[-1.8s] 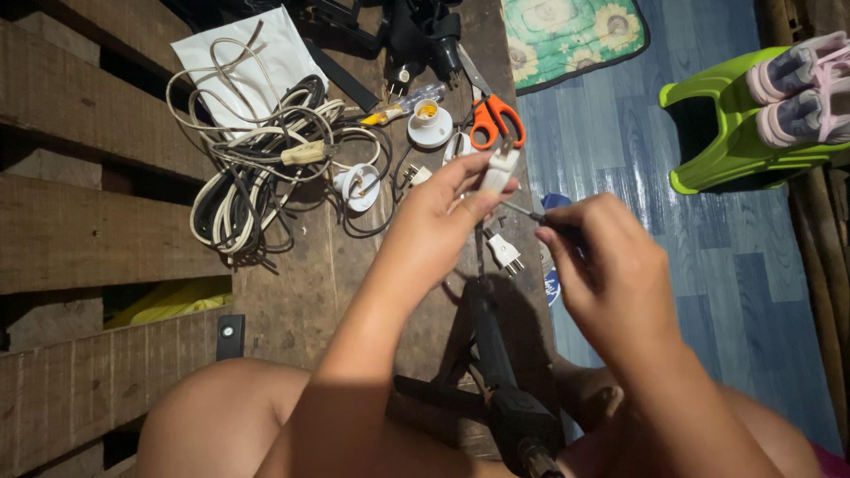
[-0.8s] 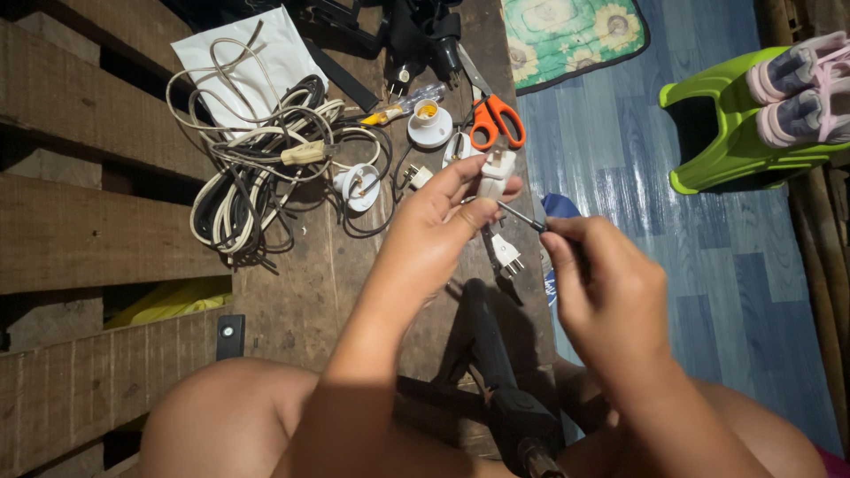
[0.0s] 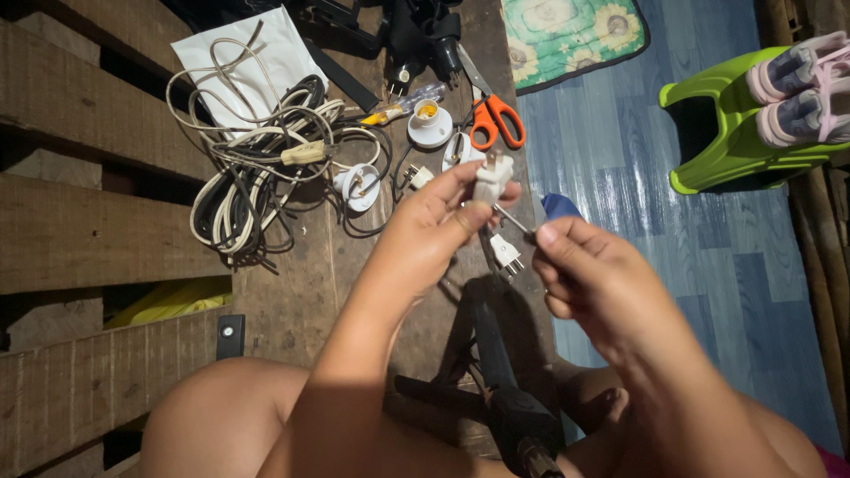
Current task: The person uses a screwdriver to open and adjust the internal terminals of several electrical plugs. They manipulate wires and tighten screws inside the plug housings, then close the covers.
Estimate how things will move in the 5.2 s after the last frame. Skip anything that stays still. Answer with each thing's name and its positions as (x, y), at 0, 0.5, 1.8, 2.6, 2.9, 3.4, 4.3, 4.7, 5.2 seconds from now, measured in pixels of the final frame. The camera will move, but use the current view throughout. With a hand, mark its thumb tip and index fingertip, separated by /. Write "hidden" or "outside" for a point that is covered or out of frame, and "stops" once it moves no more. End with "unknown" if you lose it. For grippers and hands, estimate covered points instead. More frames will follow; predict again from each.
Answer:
white plug with short black cord: (491, 181) (494, 175) (454, 182) (476, 206) (474, 204) (472, 202) (532, 208) (556, 180) (553, 190)
black-handled screwdriver: (531, 236) (530, 232) (528, 221) (555, 226) (548, 227) (542, 229) (573, 215) (591, 201) (588, 217)
left hand: (485, 209)/(492, 172) (488, 200)/(496, 162) (463, 177)/(481, 179) (458, 197)/(491, 189) (457, 197)/(490, 188) (465, 198)/(485, 185) (513, 218)/(531, 183) (528, 200)/(545, 162) (545, 211)/(532, 181)
right hand: (542, 229)/(536, 244) (534, 230)/(536, 238) (532, 237)/(539, 217) (567, 233)/(585, 217) (558, 235)/(575, 218) (546, 241)/(563, 223) (544, 223)/(563, 204) (563, 196)/(587, 168) (565, 207)/(579, 184)

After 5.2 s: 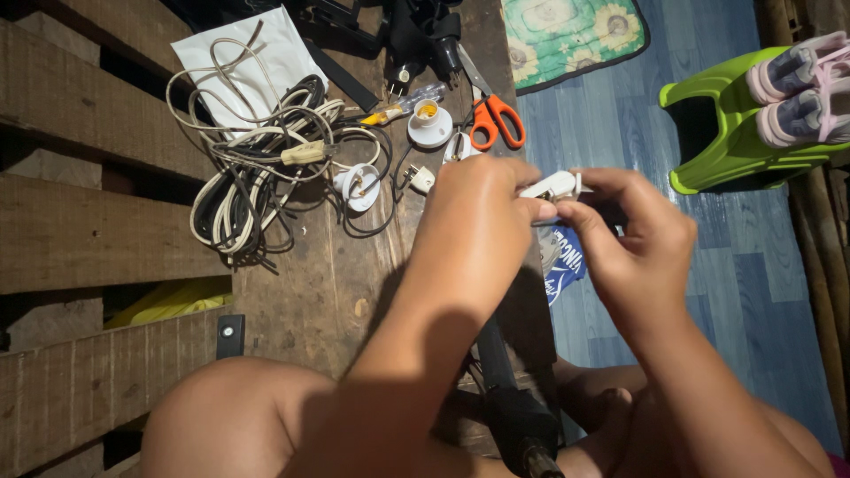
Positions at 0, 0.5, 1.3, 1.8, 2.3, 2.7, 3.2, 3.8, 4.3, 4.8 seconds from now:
white plug with short black cord: (554, 187) (563, 216) (543, 207) (547, 210) (503, 178) (500, 164) (503, 159) (502, 156) (526, 140) (513, 152)
black-handled screwdriver: (588, 214) (572, 259) (584, 231) (583, 268) (587, 199) (561, 198) (555, 196) (548, 199) (543, 212) (542, 209)
left hand: (546, 208)/(532, 178) (545, 241)/(551, 212) (533, 228)/(529, 229) (532, 231)/(533, 226) (489, 211)/(498, 191) (487, 199)/(484, 172) (488, 197)/(493, 167) (485, 193)/(491, 156) (494, 181)/(503, 140) (492, 193)/(493, 153)
right hand: (566, 204)/(580, 181) (598, 187)/(568, 208) (557, 207)/(574, 195) (581, 193)/(568, 197) (609, 183)/(609, 166) (591, 206)/(591, 196) (579, 208)/(578, 196) (563, 211)/(565, 198) (557, 213)/(543, 242) (556, 213)/(553, 229)

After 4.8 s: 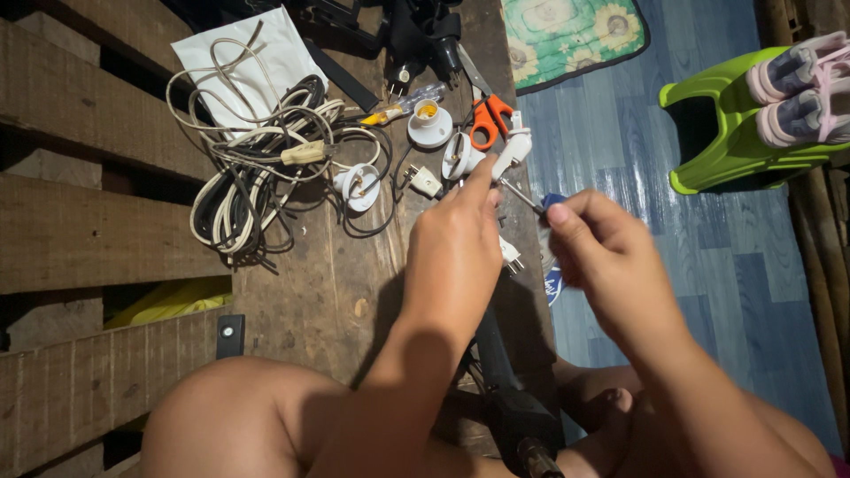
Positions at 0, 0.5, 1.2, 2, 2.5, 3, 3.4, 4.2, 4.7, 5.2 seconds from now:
white plug with short black cord: (511, 153) (511, 161) (495, 164) (499, 159) (507, 173) (489, 156) (505, 178) (456, 170) (472, 169) (436, 174)
black-handled screwdriver: (541, 210) (545, 208) (546, 209) (541, 210) (538, 221) (523, 220) (541, 240) (496, 223) (495, 221) (479, 239)
left hand: (491, 194)/(492, 154) (493, 201)/(498, 165) (483, 199)/(485, 170) (484, 191)/(486, 154) (481, 212)/(485, 178) (468, 201)/(467, 167) (483, 219)/(482, 177) (438, 212)/(437, 181) (440, 217)/(447, 164) (400, 179)/(430, 159)
right hand: (555, 214)/(552, 229) (546, 208)/(562, 214) (539, 219)/(553, 205) (537, 221)/(548, 212) (533, 226)/(542, 219) (520, 231)/(532, 214) (548, 252)/(547, 243) (507, 240)/(506, 214) (508, 237)/(515, 233) (480, 256)/(494, 246)

